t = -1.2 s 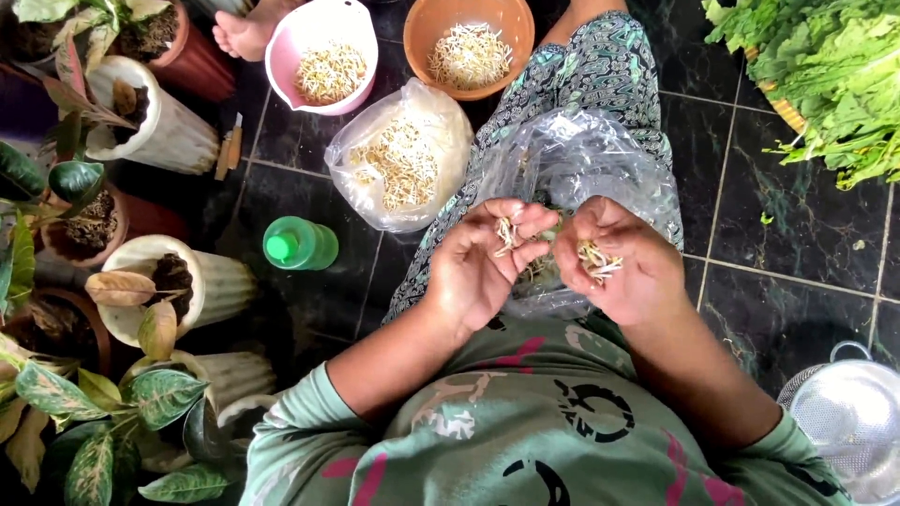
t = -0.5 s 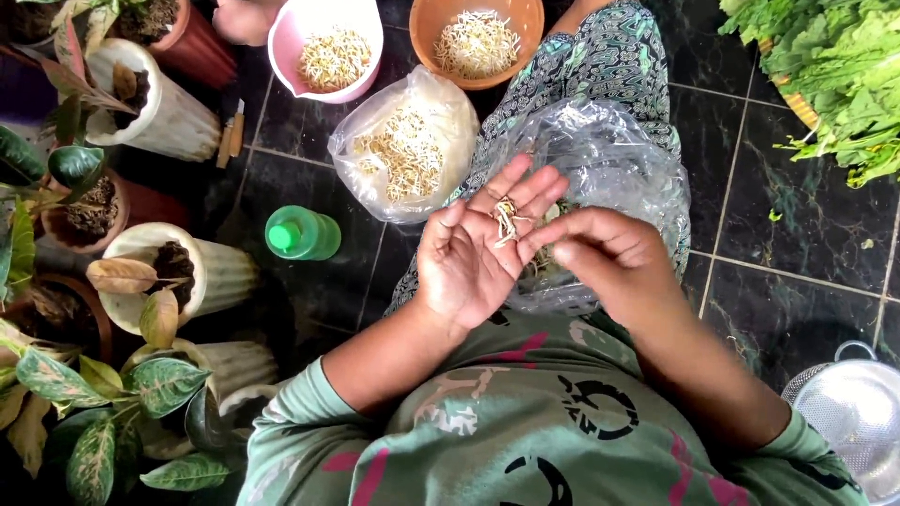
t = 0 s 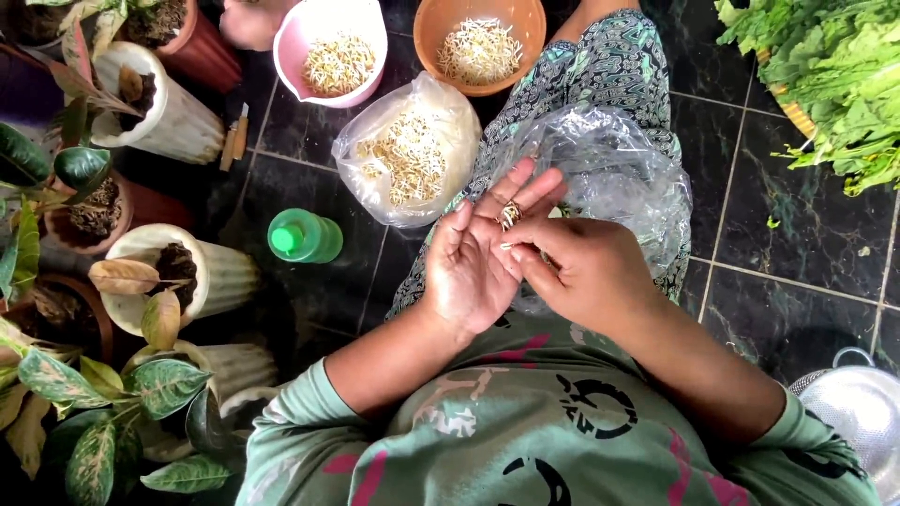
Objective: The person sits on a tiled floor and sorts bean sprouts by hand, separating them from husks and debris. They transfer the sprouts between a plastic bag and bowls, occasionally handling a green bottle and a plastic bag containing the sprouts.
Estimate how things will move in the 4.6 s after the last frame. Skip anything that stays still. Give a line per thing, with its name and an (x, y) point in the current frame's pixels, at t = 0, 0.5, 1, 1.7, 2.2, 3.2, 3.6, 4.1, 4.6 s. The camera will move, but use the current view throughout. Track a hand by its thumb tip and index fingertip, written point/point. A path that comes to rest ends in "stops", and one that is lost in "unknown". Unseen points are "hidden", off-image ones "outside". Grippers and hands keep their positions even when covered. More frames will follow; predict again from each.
small bunch of bean sprouts: (509, 215) (547, 227) (529, 229) (503, 232) (522, 221) (551, 232) hidden hidden hidden
handful of bean sprouts: hidden hidden hidden (604, 271) hidden hidden hidden (676, 100) hidden
left hand: (466, 207)/(531, 163) (533, 225)/(545, 215) (543, 234)/(548, 235) (492, 202)/(514, 217) (481, 204)/(547, 169) (547, 236)/(537, 233) (565, 256)/(564, 250) (569, 257)/(550, 278) (533, 233)/(554, 224)
right hand: (526, 248)/(508, 236) (555, 229)/(551, 212) (573, 220)/(568, 218) (598, 227)/(591, 263) (533, 238)/(530, 225) (555, 237)/(559, 212) (573, 219)/(568, 219) (699, 30)/(689, 55) outside

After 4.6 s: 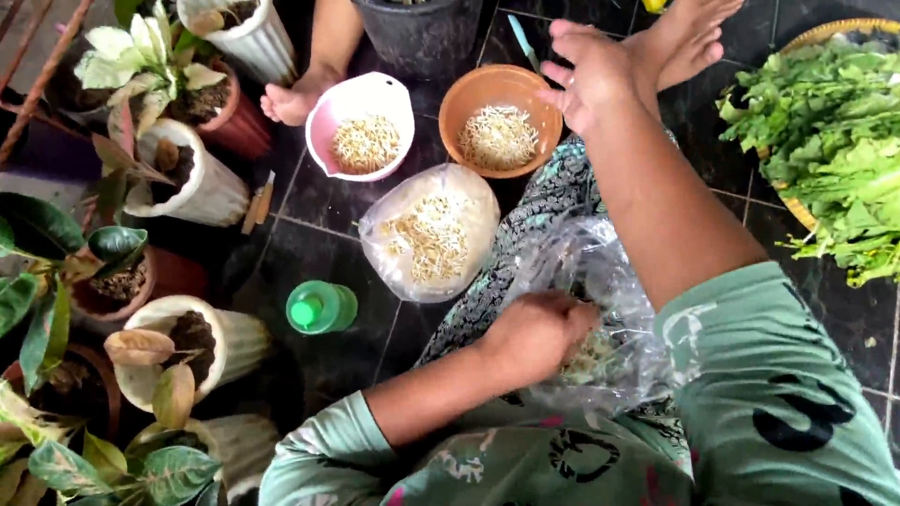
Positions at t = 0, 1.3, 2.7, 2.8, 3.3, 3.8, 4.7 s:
left hand: (562, 332)/(583, 326) (406, 252)/(410, 232) (504, 335)/(510, 318) (509, 334)/(513, 318) (511, 329)/(514, 323) (408, 279)/(421, 300) (427, 238)/(427, 243)
right hand: (565, 32)/(553, 25) (667, 361)/(677, 342) (722, 49)/(751, 18) (723, 47)/(754, 15) (715, 34)/(743, 5) outside/(753, 499) (696, 397)/(681, 409)

